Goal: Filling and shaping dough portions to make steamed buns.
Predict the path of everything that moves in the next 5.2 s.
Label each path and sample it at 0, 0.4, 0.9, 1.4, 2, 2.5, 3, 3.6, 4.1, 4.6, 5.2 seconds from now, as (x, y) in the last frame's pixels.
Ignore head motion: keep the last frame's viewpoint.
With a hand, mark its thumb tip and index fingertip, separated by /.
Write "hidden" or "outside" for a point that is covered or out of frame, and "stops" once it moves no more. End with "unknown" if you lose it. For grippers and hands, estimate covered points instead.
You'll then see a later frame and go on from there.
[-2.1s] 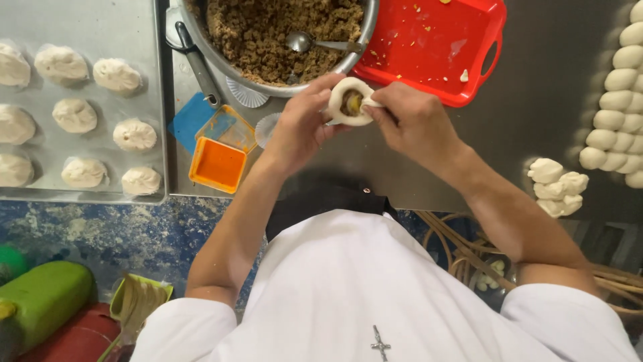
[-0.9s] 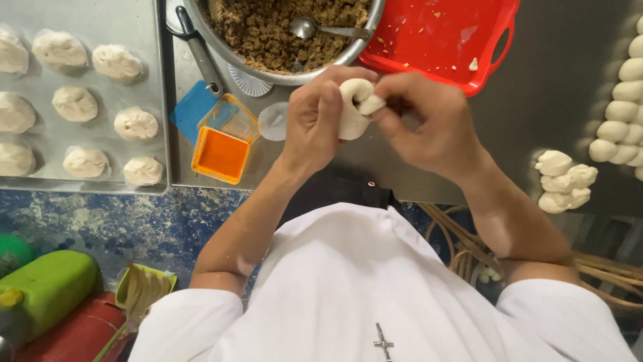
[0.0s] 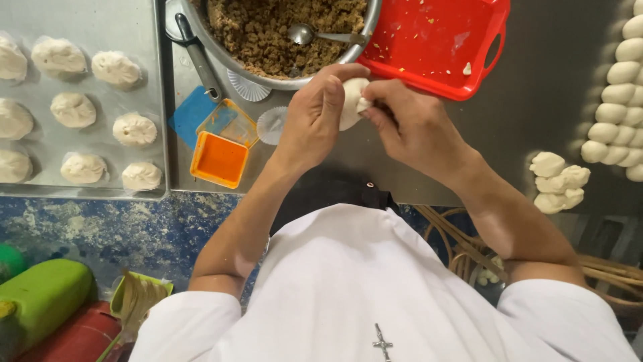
filled dough bun: (351, 103) (352, 105) (354, 108) (296, 137) (372, 105) (423, 161) stops
peeled boiled egg: hidden hidden hidden hidden hidden hidden (404, 262) (404, 277) (400, 301) (441, 314) (458, 323)
white paper liner: hidden hidden hidden (325, 95) (370, 106) hidden hidden hidden hidden hidden hidden
left hand: (333, 84)/(365, 78) (327, 77)/(363, 70) (337, 92)/(342, 48) (271, 144)/(273, 128) (276, 148)/(292, 145) (430, 269)/(425, 261) (393, 261)/(395, 258) (390, 276)/(396, 270) (391, 302)/(393, 296) (437, 320)/(434, 313) (457, 316)/(453, 321)
right hand: (363, 111)/(368, 94) (361, 114)/(368, 101) (361, 120)/(365, 110) (302, 150)/(295, 124) (356, 117)/(376, 94) (416, 288)/(419, 282) (443, 355)/(438, 351) unknown

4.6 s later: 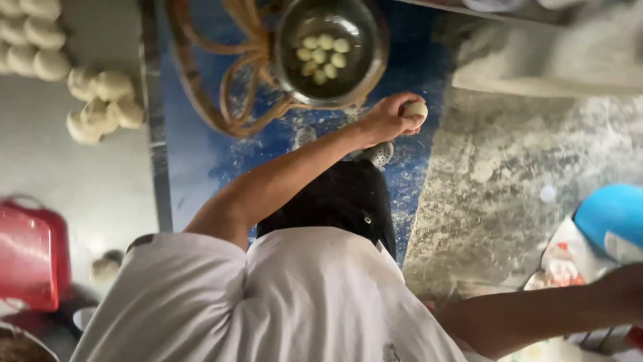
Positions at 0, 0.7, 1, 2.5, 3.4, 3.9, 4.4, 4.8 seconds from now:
filled dough bun: hidden hidden hidden hidden outside (164, 34) (50, 247) (51, 307)
peeled boiled egg: (415, 111) (407, 122) (411, 116) (358, 116) (159, 120) (60, 122) stops
left hand: (423, 120)/(424, 105) (404, 108)/(421, 109) (403, 102)/(420, 95) (371, 110)/(379, 100) (39, 120)/(30, 122) (2, 168)/outside outside (7, 313)/outside
right hand: outside (431, 169)/(417, 182) (408, 155)/(397, 177) (412, 153)/(411, 144) (193, 32)/(184, 4) (163, 38)/(156, 13) outside (13, 314)/outside

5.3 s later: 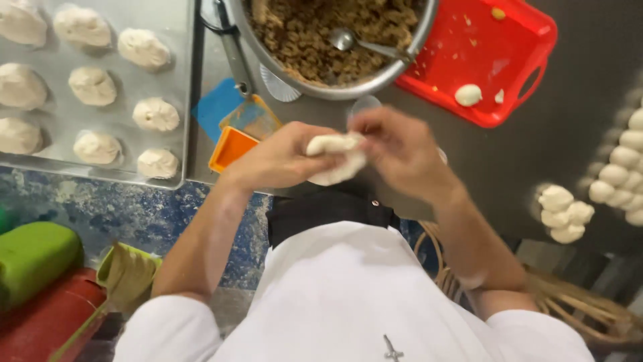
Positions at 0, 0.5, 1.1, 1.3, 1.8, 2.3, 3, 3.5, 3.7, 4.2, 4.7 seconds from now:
filled dough bun: (336, 158) (282, 139) (276, 120) (301, 87) (316, 54) (326, 53) (344, 84) (353, 87) (359, 91) (366, 92) (378, 98)
metal spoon: (366, 45) (347, 37) (338, 79) (348, 55) (344, 50) (374, 51) (354, 41) stops
peeled boiled egg: (467, 96) (467, 96) (467, 96) (467, 96) (467, 96) (467, 96) (468, 76) hidden hidden hidden hidden
boiled egg wedge: hidden hidden hidden hidden hidden hidden hidden (485, 85) (485, 82) (462, 94) (386, 100)
left hand: (345, 173)/(361, 143) (282, 136)/(287, 127) (276, 119)/(275, 105) (281, 78)/(296, 66) (321, 42)/(317, 26) (333, 54)/(328, 36) (353, 88)/(347, 64) (363, 93)/(358, 67) (369, 95)/(366, 70) (371, 92)/(370, 69) (383, 104)/(386, 76)
right hand: (361, 144)/(355, 126) (377, 43)/(379, 41) (358, 84)/(349, 78) (372, 67)/(362, 53) (370, 104)/(367, 68) (395, 81)/(411, 42) (460, 78)/(481, 56) (474, 88)/(490, 74) (486, 87)/(486, 74) (473, 85)/(470, 82) (398, 112)/(402, 91)

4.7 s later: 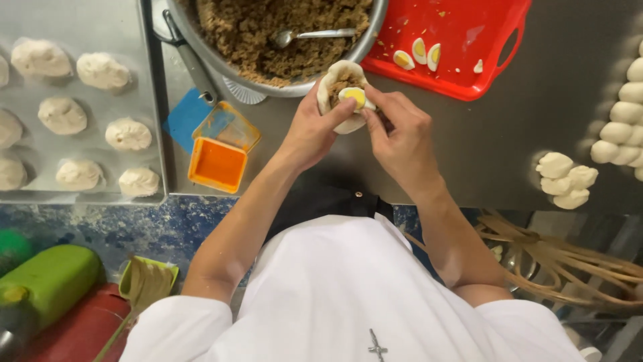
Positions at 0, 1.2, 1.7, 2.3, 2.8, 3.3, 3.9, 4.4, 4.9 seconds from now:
filled dough bun: (345, 96) (342, 94) (352, 113) (351, 127) (349, 100) (351, 105) (336, 135) (344, 114) (347, 122)
boiled egg wedge: (353, 98) (344, 97) (350, 113) (352, 105) (354, 98) hidden hidden hidden hidden
left hand: (350, 102)/(351, 72) (348, 99)/(345, 69) (354, 118)/(357, 82) (357, 125)/(368, 99) (319, 101)/(330, 66) (328, 92)/(349, 70) (318, 132)/(346, 97) (334, 114)/(351, 84) (334, 98)/(369, 94)
right hand: (365, 109)/(366, 87) (367, 106)/(367, 90) (378, 120)/(378, 94) (368, 134)/(368, 92) (366, 109)/(372, 100) (350, 117)/(358, 80) (362, 142)/(364, 103) (370, 109)/(379, 97) (364, 120)/(367, 109)

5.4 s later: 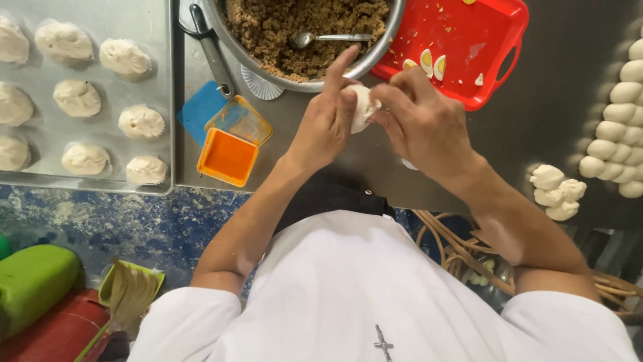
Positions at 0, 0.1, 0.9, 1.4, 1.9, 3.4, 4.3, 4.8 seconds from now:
filled dough bun: (360, 107) (361, 106) (354, 150) (329, 119) (473, 144) (461, 155) stops
dough wrapper: hidden hidden hidden hidden hidden (398, 126) (332, 144) (288, 149)
metal spoon: (329, 38) (329, 38) (329, 38) (329, 38) (329, 38) (329, 38) (329, 38) (316, 56)
white paper liner: (350, 106) (350, 106) (350, 106) (350, 106) (499, 138) (462, 153) stops
left hand: (351, 89)/(354, 50) (360, 95)/(361, 57) (337, 123)/(336, 107) (303, 110)/(325, 120) (302, 118)/(311, 123) (365, 76)/(411, 63) (290, 87)/(308, 47) (287, 148)/(296, 137)
right hand: (371, 113)/(377, 98) (374, 115)/(379, 107) (350, 164)/(356, 134) (331, 128)/(327, 106) (462, 143)/(484, 137) (399, 147)/(427, 125) (352, 145)/(356, 127) (332, 56)/(334, 52)

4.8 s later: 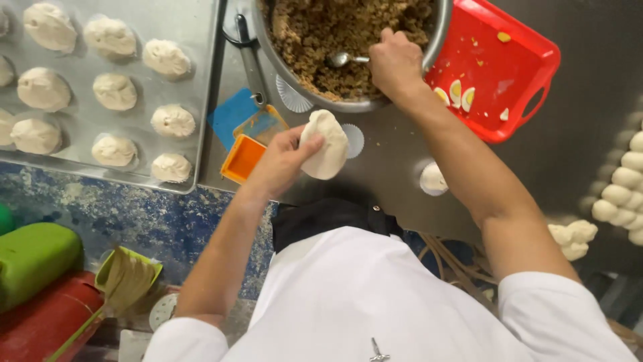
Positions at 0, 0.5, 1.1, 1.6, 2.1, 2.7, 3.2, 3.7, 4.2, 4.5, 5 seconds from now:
dough wrapper: (323, 144) (295, 134) (300, 123) (331, 51) (280, 91) (337, 74) (340, 80) (343, 79) (354, 91) (359, 87) (375, 93)
metal spoon: (354, 59) (399, 22) (363, 93) (355, 61) (351, 80) (378, 69) (377, 80) (398, 59) (394, 35) stops
boiled egg wedge: (468, 99) (468, 99) (468, 99) (468, 99) (468, 99) (468, 99) (468, 99) (468, 99) (460, 92) (461, 77) (380, 90)
left hand: (324, 143)/(331, 134) (299, 137)/(296, 123) (304, 131)/(302, 112) (306, 42)/(325, 29) (269, 76)/(274, 63) (333, 61)/(336, 50) (346, 75)/(341, 58) (346, 73)/(342, 59) (335, 70)/(349, 67) (351, 73)/(359, 65) (381, 98)/(379, 76)
right hand: (373, 60)/(375, 56) (415, 54)/(408, 44) (377, 97)/(369, 92) (379, 96)/(375, 70) (369, 83)/(361, 76) (392, 113)/(392, 88) (395, 121)/(395, 92) (420, 91)/(424, 64) (461, 87)/(467, 86) (457, 87)/(460, 75) (392, 110)/(394, 92)

